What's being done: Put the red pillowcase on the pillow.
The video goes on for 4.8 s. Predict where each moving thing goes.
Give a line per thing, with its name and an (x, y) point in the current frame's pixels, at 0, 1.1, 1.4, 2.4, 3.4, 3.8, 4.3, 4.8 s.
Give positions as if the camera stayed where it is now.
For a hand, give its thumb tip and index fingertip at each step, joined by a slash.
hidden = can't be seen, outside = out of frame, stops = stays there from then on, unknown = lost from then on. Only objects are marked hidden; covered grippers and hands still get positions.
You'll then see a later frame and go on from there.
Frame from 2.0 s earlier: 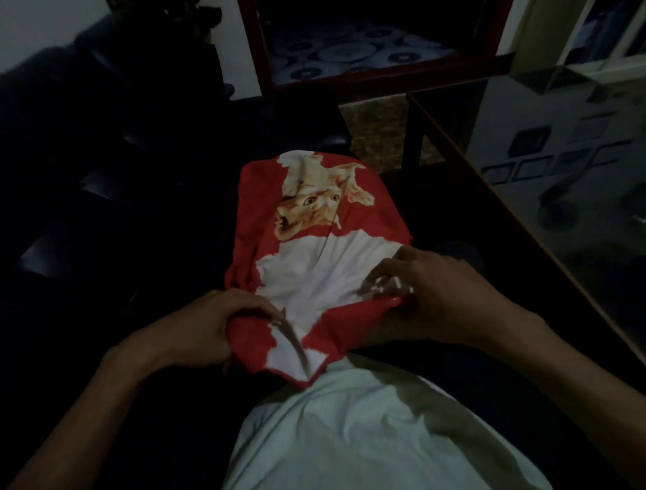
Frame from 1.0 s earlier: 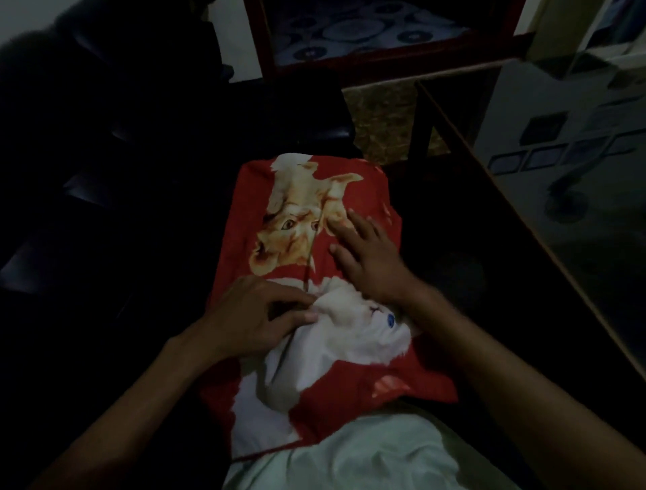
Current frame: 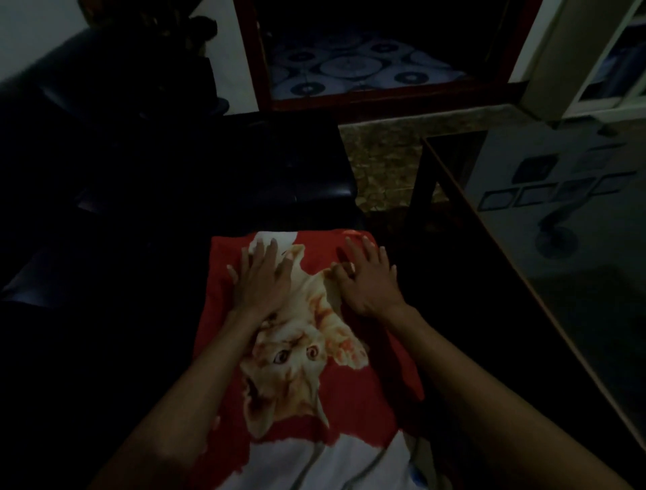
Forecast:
red pillowcase with cat print: (308, 389) (309, 350) (304, 346) (294, 346) (288, 353) (286, 356) (291, 365) (285, 371)
left hand: (288, 257)/(272, 239) (338, 215)/(336, 216) (304, 219)/(306, 232) (318, 244)/(316, 250) (295, 241)/(295, 247) (303, 221)/(305, 225) (281, 222)/(280, 245) (268, 240)/(267, 227)
right hand: (336, 263)/(349, 237) (339, 259)/(346, 238) (361, 226)/(355, 236) (332, 236)/(337, 237) (324, 227)/(344, 219) (310, 235)/(323, 235) (321, 226)/(312, 233) (309, 243)/(306, 241)

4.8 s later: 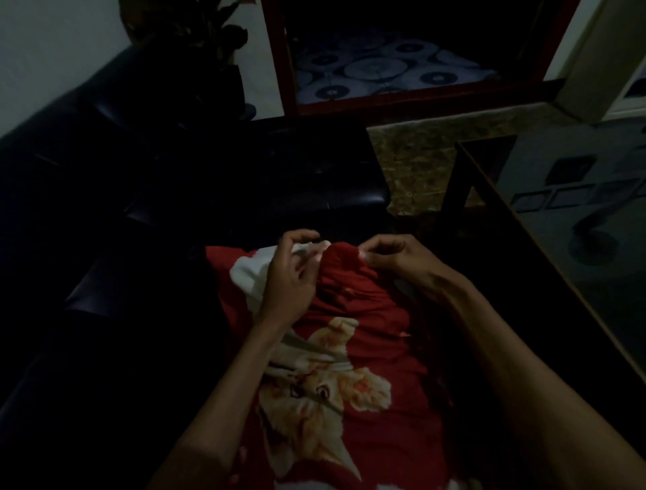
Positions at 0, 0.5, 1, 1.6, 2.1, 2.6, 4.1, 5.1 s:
left hand: (317, 254)/(317, 241) (335, 272)/(326, 281) (332, 262)/(325, 267) (329, 239)/(326, 248) (323, 238)/(323, 252) (339, 263)/(346, 254) (340, 266)/(333, 288) (384, 228)/(371, 228)
right hand: (359, 257)/(356, 255) (359, 251)/(355, 257) (355, 250)/(354, 259) (362, 248)/(357, 249) (360, 248)/(357, 251) (381, 261)/(373, 263) (368, 258)/(368, 266) (367, 335)/(362, 329)

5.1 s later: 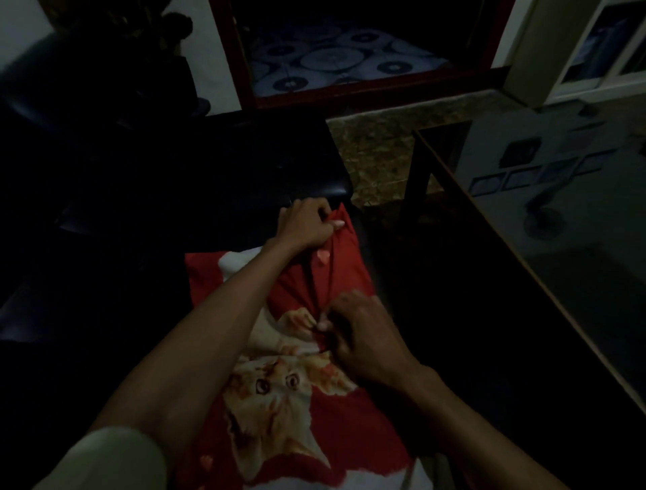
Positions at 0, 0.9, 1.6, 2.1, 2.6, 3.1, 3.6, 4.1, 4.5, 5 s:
red pillowcase with cat print: (301, 389) (301, 391) (295, 393) (289, 389) (286, 381) (290, 380) (285, 390) (291, 391) (290, 405) (300, 428)
left hand: (344, 221)/(331, 221) (347, 217)/(336, 217) (315, 225)/(307, 246) (225, 285)/(220, 294) (241, 258)/(239, 259) (221, 262)/(222, 274) (203, 329)/(204, 333) (234, 344)/(225, 333) (224, 369)/(220, 378) (256, 425)/(250, 436)
right hand: (332, 332)/(326, 327) (299, 358)/(300, 350) (288, 333)/(302, 333) (292, 293)/(300, 288) (308, 257)/(315, 248) (313, 262)/(325, 260) (269, 295)/(275, 281) (283, 337)/(287, 326) (288, 366)/(285, 352) (310, 429)/(309, 427)

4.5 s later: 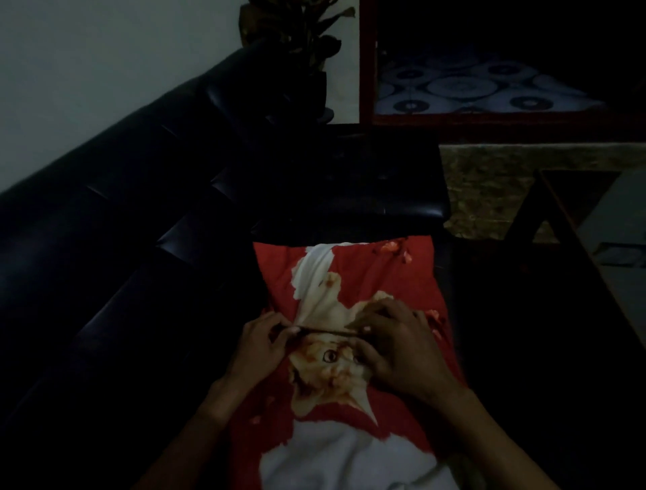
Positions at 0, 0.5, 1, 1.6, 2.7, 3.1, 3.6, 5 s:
red pillowcase with cat print: (343, 376) (350, 393) (360, 410) (361, 346) (362, 371) (356, 370) (361, 374) (363, 384)
left hand: (297, 326)/(291, 333) (314, 375)/(306, 382) (370, 410)/(344, 344) (361, 311)/(359, 311) (281, 374)/(282, 370) (261, 400)/(264, 401) (260, 420)/(270, 404) (424, 452)/(418, 431)
right hand: (352, 339)/(352, 328) (359, 395)/(358, 393) (375, 448)/(405, 374) (407, 328)/(412, 332) (342, 357)/(347, 342) (351, 374)/(345, 368) (427, 375)/(435, 364) (469, 486)/(459, 448)

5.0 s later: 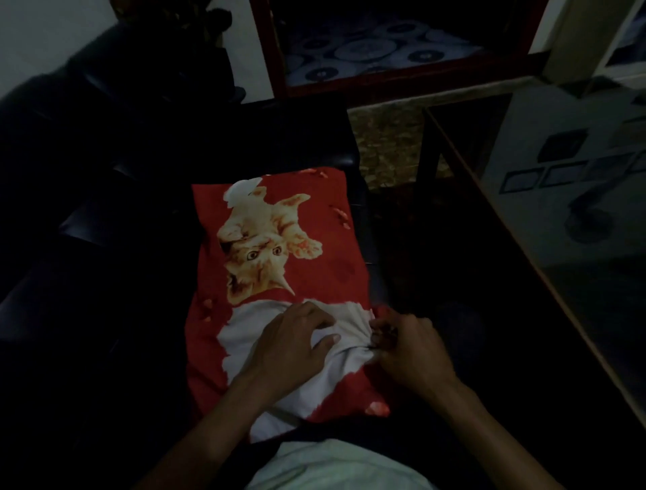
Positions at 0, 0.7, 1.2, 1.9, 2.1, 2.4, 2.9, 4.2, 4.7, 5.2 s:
red pillowcase with cat print: (283, 298) (288, 284) (317, 143) (293, 216) (282, 220) (276, 226) (279, 215) (296, 231) (294, 232) (269, 233)
tan pillow: hidden hidden (356, 187) (326, 262) (323, 264) (319, 268) (312, 252) (315, 290) (309, 286) (260, 300)
left hand: (337, 332)/(333, 321) (310, 311)/(276, 263) (281, 230)/(283, 212) (259, 292)/(243, 272) (230, 323)/(235, 308) (219, 324)/(219, 307) (277, 296)/(249, 246) (257, 270)/(270, 256) (269, 263)/(273, 252) (296, 234)/(299, 238)
right hand: (378, 348)/(370, 326) (336, 278)/(339, 283) (276, 202)/(284, 193) (275, 293)/(279, 263) (264, 296)/(271, 259) (265, 328)/(266, 269) (279, 274)/(271, 237) (361, 225)/(368, 204) (365, 234)/(375, 223) (319, 258)/(327, 246)

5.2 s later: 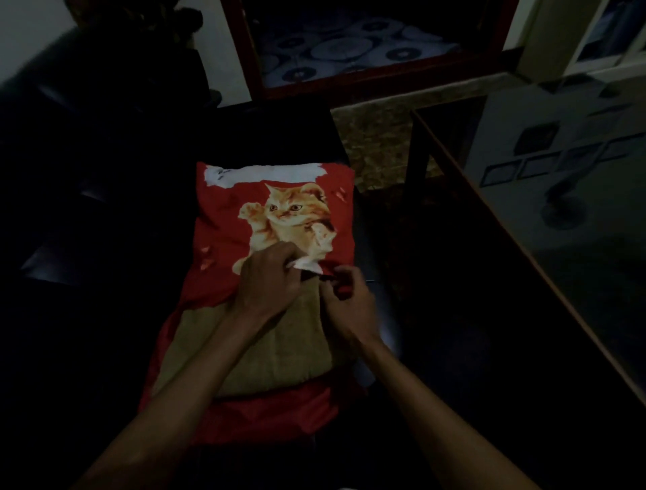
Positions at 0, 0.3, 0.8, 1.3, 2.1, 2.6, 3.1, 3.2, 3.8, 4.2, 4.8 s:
red pillowcase with cat print: (268, 263) (274, 273) (274, 268) (266, 278) (291, 272) (292, 265) stops
tan pillow: (262, 338) (249, 349) (246, 323) (248, 338) (280, 267) (283, 283) (284, 298) (282, 298) (291, 314) (299, 309) (305, 304)
left hand: (298, 263)/(301, 267) (329, 323)/(313, 281) (276, 283)/(300, 258) (290, 362)/(292, 315) (283, 234)/(297, 202) (297, 277)/(313, 246) (350, 286)/(324, 270) (342, 284)/(326, 264) (336, 288)/(350, 284) (287, 321)/(282, 284) (289, 328)/(265, 278)
right hand: (323, 285)/(331, 271) (351, 291)/(352, 281) (352, 321)/(356, 308) (358, 324)/(359, 326) (348, 304)/(347, 282) (359, 310)/(359, 297) (351, 310)/(365, 307) (348, 313)/(362, 307) (344, 340)/(343, 320) (326, 352)/(336, 331) (357, 351)/(345, 343)

